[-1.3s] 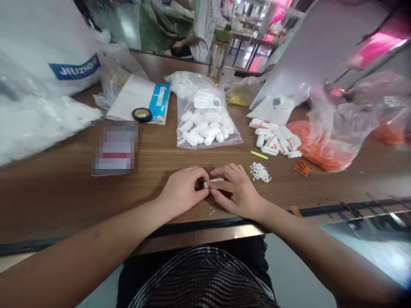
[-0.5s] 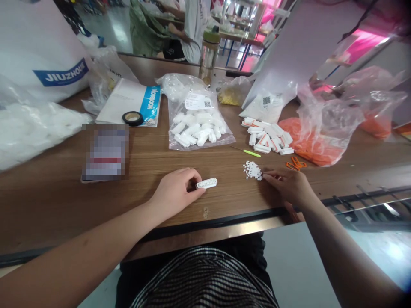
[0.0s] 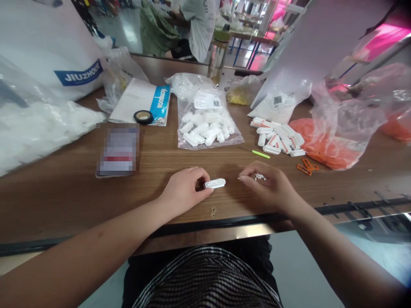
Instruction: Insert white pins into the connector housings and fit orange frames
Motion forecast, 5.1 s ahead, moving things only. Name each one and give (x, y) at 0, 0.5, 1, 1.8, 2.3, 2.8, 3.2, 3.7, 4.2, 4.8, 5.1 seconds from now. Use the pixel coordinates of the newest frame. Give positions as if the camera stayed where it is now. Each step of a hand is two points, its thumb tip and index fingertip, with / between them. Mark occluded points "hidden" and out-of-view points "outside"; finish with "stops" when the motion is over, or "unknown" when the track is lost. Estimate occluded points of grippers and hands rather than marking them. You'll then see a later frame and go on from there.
right hand: (244, 177)/(244, 179) (220, 179)/(221, 183) (219, 186)/(216, 187) (271, 174)/(270, 175) (276, 176)/(273, 176) (278, 176)/(279, 180) (278, 176)/(274, 176) (243, 178)/(243, 180) (221, 180)/(221, 183) (223, 184)/(218, 183) (223, 185)/(221, 187)

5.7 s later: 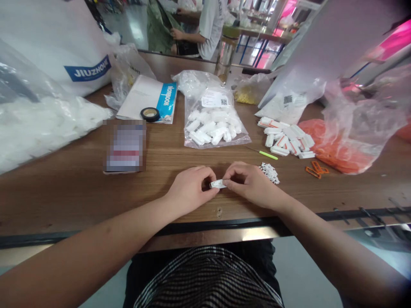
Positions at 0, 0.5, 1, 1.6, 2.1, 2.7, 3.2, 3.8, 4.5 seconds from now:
right hand: (226, 181)/(227, 184) (229, 180)/(228, 184) (228, 182)/(228, 185) (228, 186)/(226, 187) (269, 164)/(266, 166) (279, 168)/(280, 172) (279, 169)/(277, 172) (227, 179)/(228, 183) (230, 183)/(227, 186)

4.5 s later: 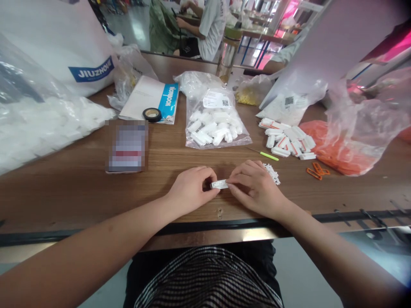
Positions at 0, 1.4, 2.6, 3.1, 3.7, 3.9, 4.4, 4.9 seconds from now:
right hand: (231, 184)/(228, 186) (273, 167)/(272, 169) (234, 180)/(228, 182) (258, 168)/(253, 169) (279, 171)/(276, 173) (278, 172)/(274, 173) (259, 172)/(260, 175) (230, 182)/(231, 186)

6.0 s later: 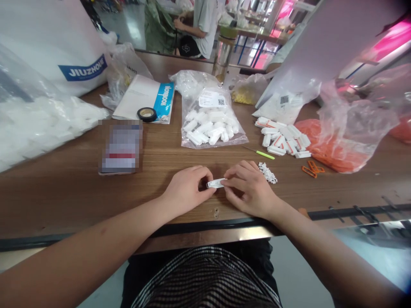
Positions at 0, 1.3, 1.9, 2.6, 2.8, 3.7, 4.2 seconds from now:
right hand: (226, 187)/(222, 188) (267, 165)/(265, 164) (271, 165)/(270, 167) (228, 179)/(229, 182) (227, 178)/(229, 182) (256, 173)/(249, 172) (278, 180)/(277, 182)

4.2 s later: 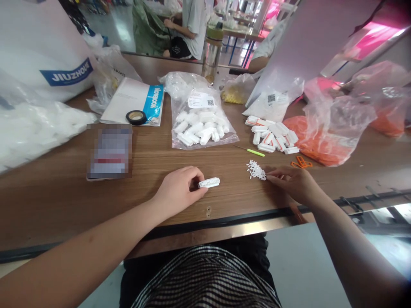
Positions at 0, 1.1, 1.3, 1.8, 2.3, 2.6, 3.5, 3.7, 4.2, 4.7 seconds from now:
right hand: (268, 176)/(267, 179) (218, 180)/(217, 185) (219, 182)/(217, 186) (263, 171)/(260, 170) (272, 174)/(269, 174) (269, 173)/(267, 174) (260, 172)/(263, 175) (230, 178)/(230, 182) (217, 178)/(219, 183) (219, 183)/(217, 186)

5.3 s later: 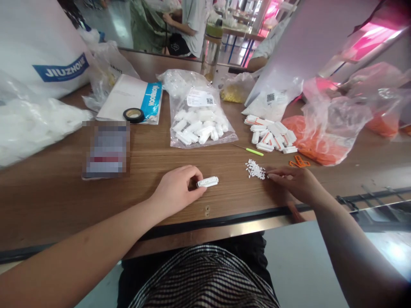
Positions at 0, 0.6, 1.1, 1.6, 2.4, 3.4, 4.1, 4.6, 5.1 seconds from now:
right hand: (271, 175)/(269, 175) (252, 173)/(253, 176) (218, 178)/(220, 183) (218, 177)/(220, 182) (238, 176)/(231, 174) (269, 165)/(268, 167) (237, 171)/(237, 173) (217, 179)/(218, 183) (217, 180)/(216, 184)

